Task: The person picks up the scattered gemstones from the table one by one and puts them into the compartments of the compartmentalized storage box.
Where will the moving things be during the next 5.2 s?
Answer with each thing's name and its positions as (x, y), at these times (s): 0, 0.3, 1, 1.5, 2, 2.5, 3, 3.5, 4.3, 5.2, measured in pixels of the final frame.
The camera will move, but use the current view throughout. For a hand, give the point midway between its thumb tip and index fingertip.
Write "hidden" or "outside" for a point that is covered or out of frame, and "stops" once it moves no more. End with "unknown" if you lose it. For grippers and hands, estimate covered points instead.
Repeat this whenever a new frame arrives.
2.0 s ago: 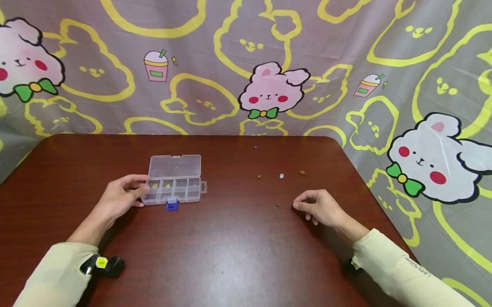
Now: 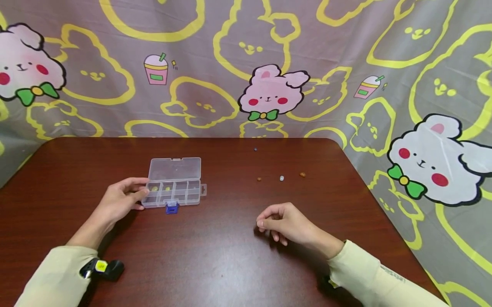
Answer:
small dark gemstone: (258, 223) (245, 219) (222, 210) (210, 199) hidden hidden hidden hidden hidden hidden
right hand: (258, 226) (244, 222) (222, 212) (210, 200) (198, 190) (189, 184) (183, 180) (178, 181) (178, 182) (181, 183)

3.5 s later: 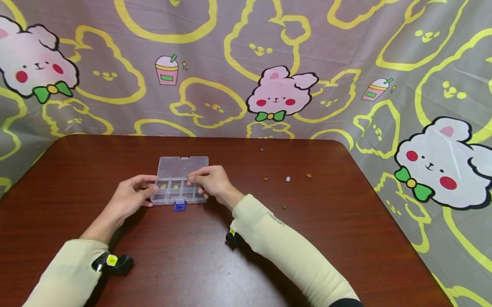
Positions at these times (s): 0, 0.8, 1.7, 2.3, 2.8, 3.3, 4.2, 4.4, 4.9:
right hand: (187, 179) (187, 181) (190, 182) (210, 189) (235, 206) (260, 222) (288, 211) stops

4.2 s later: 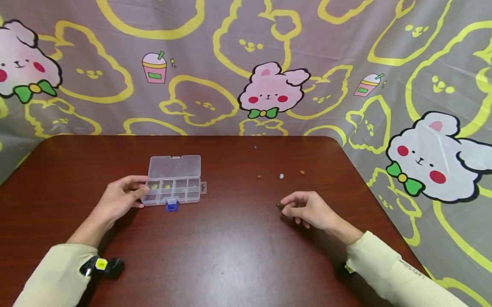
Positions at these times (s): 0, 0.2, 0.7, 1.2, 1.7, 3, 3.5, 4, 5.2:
olive green gemstone: (278, 205) (278, 205) (278, 205) (278, 205) (278, 204) (279, 205) (275, 204) (259, 202) (225, 193)
right hand: (281, 209) (282, 208) (279, 207) (278, 207) (279, 207) (280, 207) (276, 205) (260, 205) (225, 195)

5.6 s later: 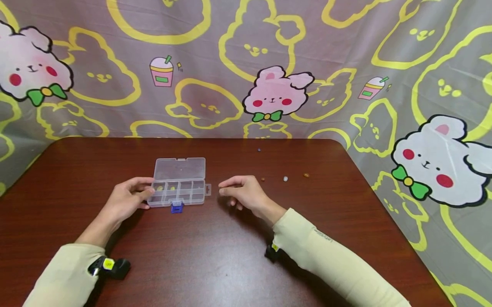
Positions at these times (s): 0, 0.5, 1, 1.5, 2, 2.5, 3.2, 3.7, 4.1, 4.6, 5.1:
olive green gemstone: (220, 188) (207, 183) (199, 180) (196, 180) (195, 185) stops
right hand: (219, 190) (205, 184) (198, 181) (194, 182) (195, 183) (206, 184) (239, 193) (268, 200) (289, 196) (306, 188) (312, 177)

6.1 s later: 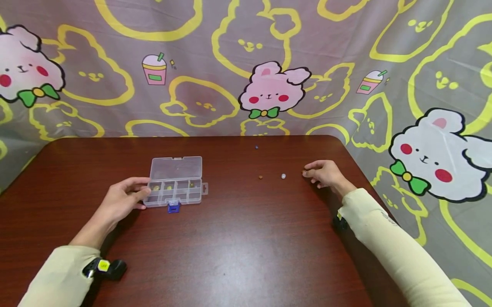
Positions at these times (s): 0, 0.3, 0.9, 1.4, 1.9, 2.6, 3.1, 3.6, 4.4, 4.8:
oblong amber gemstone: (304, 172) (304, 172) (304, 171) (306, 172) (313, 175) (296, 193) (278, 199) (259, 201) (227, 196) (212, 192)
right hand: (304, 172) (304, 172) (303, 173) (306, 174) (312, 177) (297, 196) (279, 202) (259, 203) (227, 198) (212, 193)

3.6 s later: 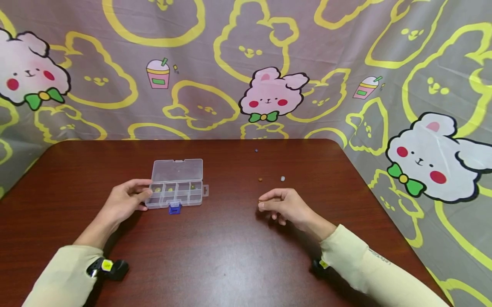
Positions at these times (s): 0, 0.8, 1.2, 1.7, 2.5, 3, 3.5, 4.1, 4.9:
oblong amber gemstone: (259, 202) (228, 197) (213, 193) (201, 188) (195, 199) stops
right hand: (259, 204) (227, 199) (213, 195) (199, 190) (195, 190) (201, 191) (222, 193) (251, 197) (281, 189)

